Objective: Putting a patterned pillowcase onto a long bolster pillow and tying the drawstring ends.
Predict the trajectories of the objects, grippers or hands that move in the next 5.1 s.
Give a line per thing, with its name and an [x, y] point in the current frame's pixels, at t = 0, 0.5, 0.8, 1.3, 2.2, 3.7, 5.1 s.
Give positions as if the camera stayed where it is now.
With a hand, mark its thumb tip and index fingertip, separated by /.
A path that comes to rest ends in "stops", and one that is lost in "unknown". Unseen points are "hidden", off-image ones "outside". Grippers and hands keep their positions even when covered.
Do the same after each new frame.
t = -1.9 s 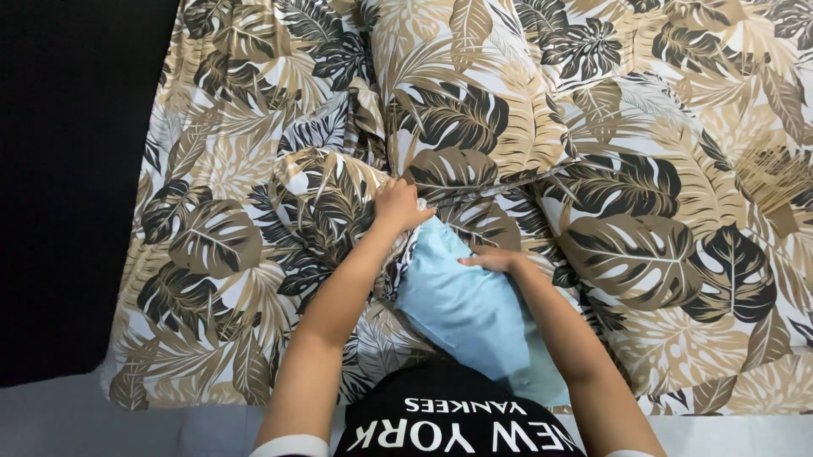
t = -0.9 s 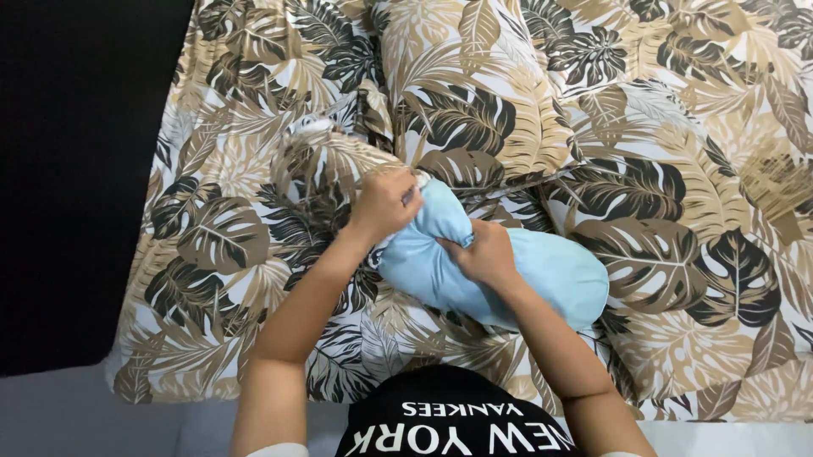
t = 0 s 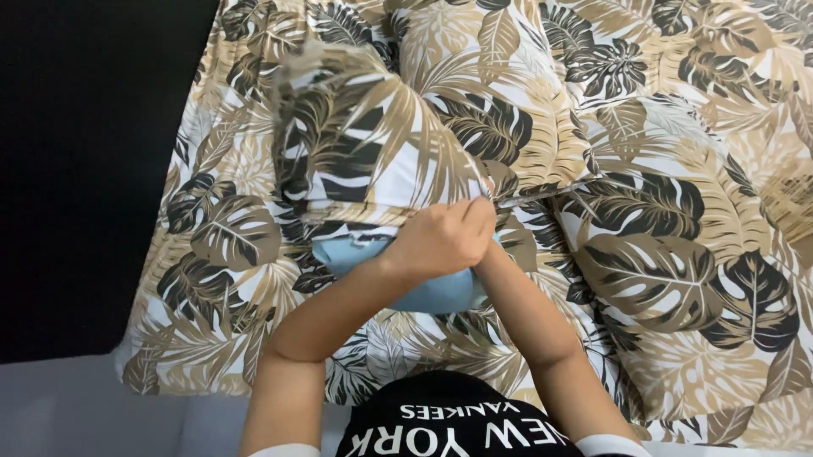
light blue bolster pillow: [426, 289] [433, 240] [419, 241] [430, 236] [460, 233] [474, 277] [495, 268]
leaf-patterned bolster pillowcase: [368, 146] [368, 135] [365, 138] [359, 136] [352, 138] [361, 175] [358, 182]
left hand: [472, 218]/[474, 231] [390, 199]/[394, 192] [365, 204]/[362, 198] [376, 199]/[362, 186] [383, 197]/[379, 195] [466, 222]/[450, 208] [470, 226]/[467, 231]
right hand: [453, 190]/[461, 197] [477, 183]/[488, 190] [446, 214]/[473, 197] [371, 311]/[406, 255] [484, 254]/[487, 221] [496, 241]/[519, 220] [502, 277]/[489, 252]

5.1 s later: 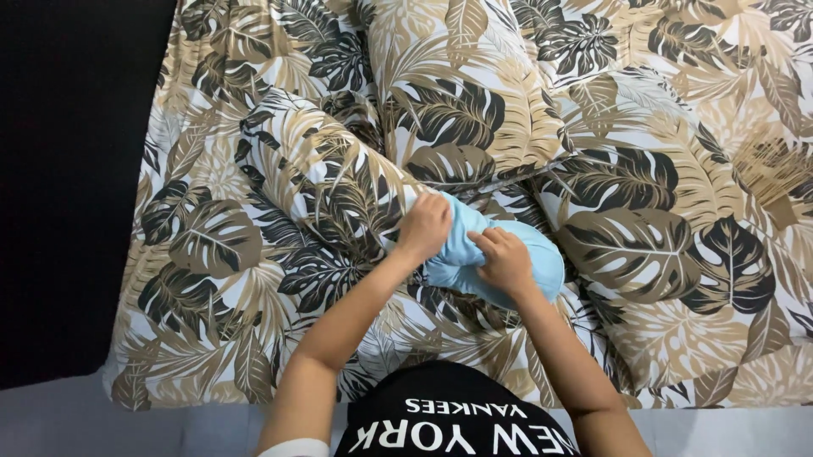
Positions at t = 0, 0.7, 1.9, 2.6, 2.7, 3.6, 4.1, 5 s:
light blue bolster pillow: [476, 251] [494, 261] [447, 234] [466, 254] [462, 255] [432, 240] [482, 142] [436, 213]
leaf-patterned bolster pillowcase: [330, 175] [337, 180] [289, 201] [286, 229] [285, 230] [292, 193] [370, 115] [322, 132]
left hand: [448, 211]/[446, 216] [469, 232]/[466, 218] [398, 193]/[383, 195] [408, 244]/[396, 242] [409, 251]/[397, 243] [420, 179]/[419, 178] [484, 225]/[476, 231] [376, 229]/[366, 239]
right hand: [484, 259]/[469, 236] [525, 222]/[532, 213] [487, 252]/[496, 237] [486, 254]/[507, 204] [476, 273]/[485, 208] [448, 239]/[464, 224] [440, 213]/[452, 207] [419, 262]/[413, 255]

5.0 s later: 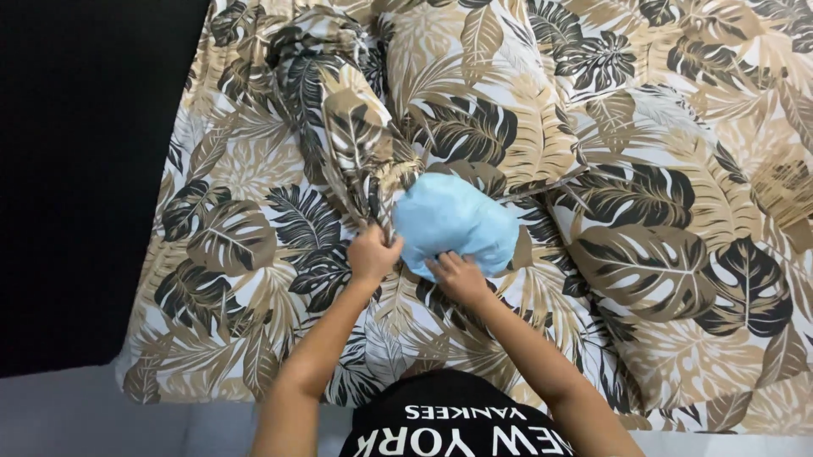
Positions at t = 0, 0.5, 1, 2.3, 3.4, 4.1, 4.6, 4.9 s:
light blue bolster pillow: [453, 222] [451, 236] [455, 241] [399, 254] [446, 266] [443, 260] [438, 254] [436, 250]
leaf-patterned bolster pillowcase: [346, 140] [347, 133] [355, 139] [378, 165] [377, 158] [378, 152] [382, 149] [379, 144]
left hand: [393, 236]/[384, 245] [390, 210]/[391, 206] [423, 212]/[407, 213] [483, 243]/[481, 239] [391, 240]/[390, 241] [386, 239]/[383, 249] [378, 239]/[383, 239] [390, 244]/[395, 243]
right hand: [434, 270]/[429, 263] [454, 275]/[461, 272] [470, 270]/[513, 219] [471, 211]/[488, 205] [465, 227]/[481, 213] [464, 218]/[486, 201] [468, 217]/[491, 201] [472, 212]/[497, 199]

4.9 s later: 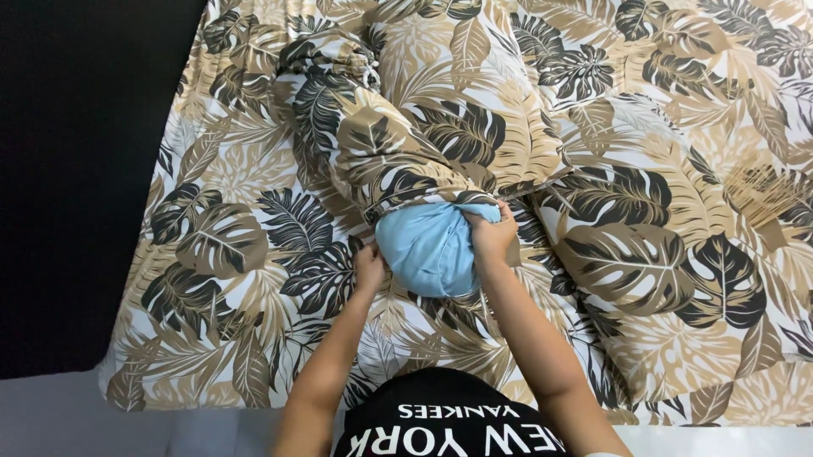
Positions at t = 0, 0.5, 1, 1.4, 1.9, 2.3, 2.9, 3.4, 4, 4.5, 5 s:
light blue bolster pillow: [427, 248] [429, 239] [430, 236] [430, 233] [436, 238] [436, 231] [479, 192] [461, 228] [434, 245] [434, 237] [447, 226]
leaf-patterned bolster pillowcase: [371, 146] [378, 137] [380, 129] [368, 123] [363, 126] [372, 123] [394, 134] [388, 146] [385, 152] [383, 152] [382, 146]
left hand: [381, 245]/[386, 244] [379, 219]/[376, 213] [378, 216]/[376, 208] [363, 206]/[368, 207] [425, 214]/[395, 209] [429, 187]/[403, 195] [457, 206]/[433, 220] [431, 237]/[439, 214] [384, 222]/[395, 204] [368, 229]/[366, 209] [400, 251]/[404, 251]
right hand: [461, 211]/[485, 198] [470, 207]/[491, 201] [473, 203]/[489, 204] [478, 204]/[486, 216] [453, 261]/[483, 204] [437, 271]/[451, 243] [433, 215]/[436, 207] [445, 231]/[478, 198] [440, 238]/[448, 222] [449, 222]/[465, 217] [471, 205]/[486, 204]

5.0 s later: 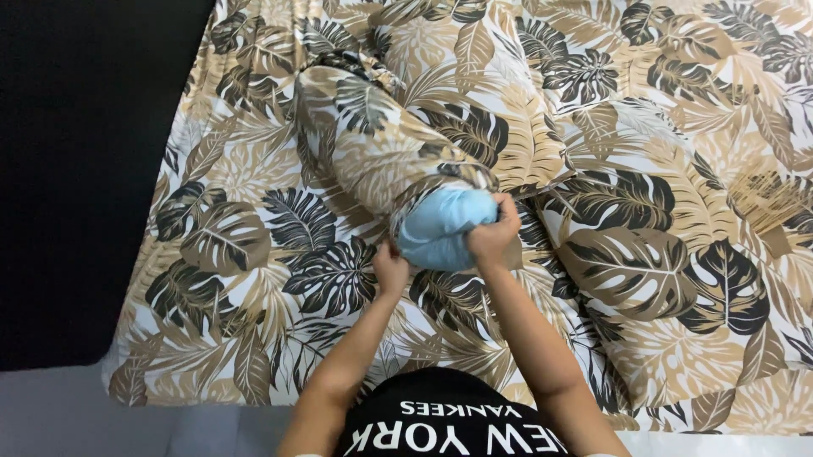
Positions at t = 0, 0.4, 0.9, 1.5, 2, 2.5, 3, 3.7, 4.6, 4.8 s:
light blue bolster pillow: [443, 226] [454, 219] [464, 207] [450, 218] [479, 226] [463, 244] [463, 256] [448, 286] [424, 300] [419, 288]
leaf-patterned bolster pillowcase: [381, 146] [370, 138] [374, 134] [367, 142] [383, 162] [380, 159] [380, 164] [348, 207] [341, 198] [342, 194]
left hand: [398, 250]/[401, 250] [383, 223]/[383, 235] [417, 219]/[412, 231] [415, 201]/[403, 216] [467, 215]/[457, 219] [453, 199]/[445, 212] [433, 219]/[430, 226] [449, 310]/[432, 274] [408, 314]/[371, 274] [389, 291]/[371, 260]
right hand: [468, 205]/[482, 205] [483, 221]/[528, 203] [415, 255]/[435, 223] [417, 275]/[470, 236] [434, 257]/[431, 225] [502, 260]/[495, 243] [486, 250]/[484, 248] [455, 249]/[457, 259] [439, 236]/[442, 247] [438, 234]/[442, 245]

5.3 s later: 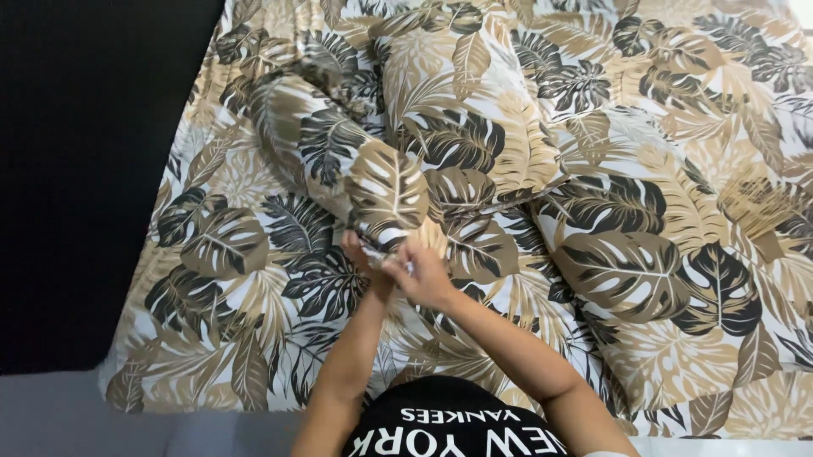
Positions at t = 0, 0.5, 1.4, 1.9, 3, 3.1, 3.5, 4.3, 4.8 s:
leaf-patterned bolster pillowcase: [346, 165] [370, 139] [365, 170] [365, 181] [372, 169] [374, 167] [377, 168] [371, 179] [331, 198]
left hand: [393, 240]/[360, 220] [371, 177]/[355, 168] [386, 293]/[381, 289] [395, 315]/[391, 312] [389, 283]/[390, 281] [393, 286]/[391, 284] [401, 302]/[400, 300] [435, 296]/[423, 299] [436, 278]/[423, 263]
right hand: [379, 265]/[398, 267] [397, 255]/[418, 222] [452, 270]/[456, 250] [476, 277]/[471, 266] [447, 279]/[445, 286] [444, 282]/[444, 283] [441, 266]/[458, 257] [468, 250]/[485, 234] [477, 269]/[474, 240]

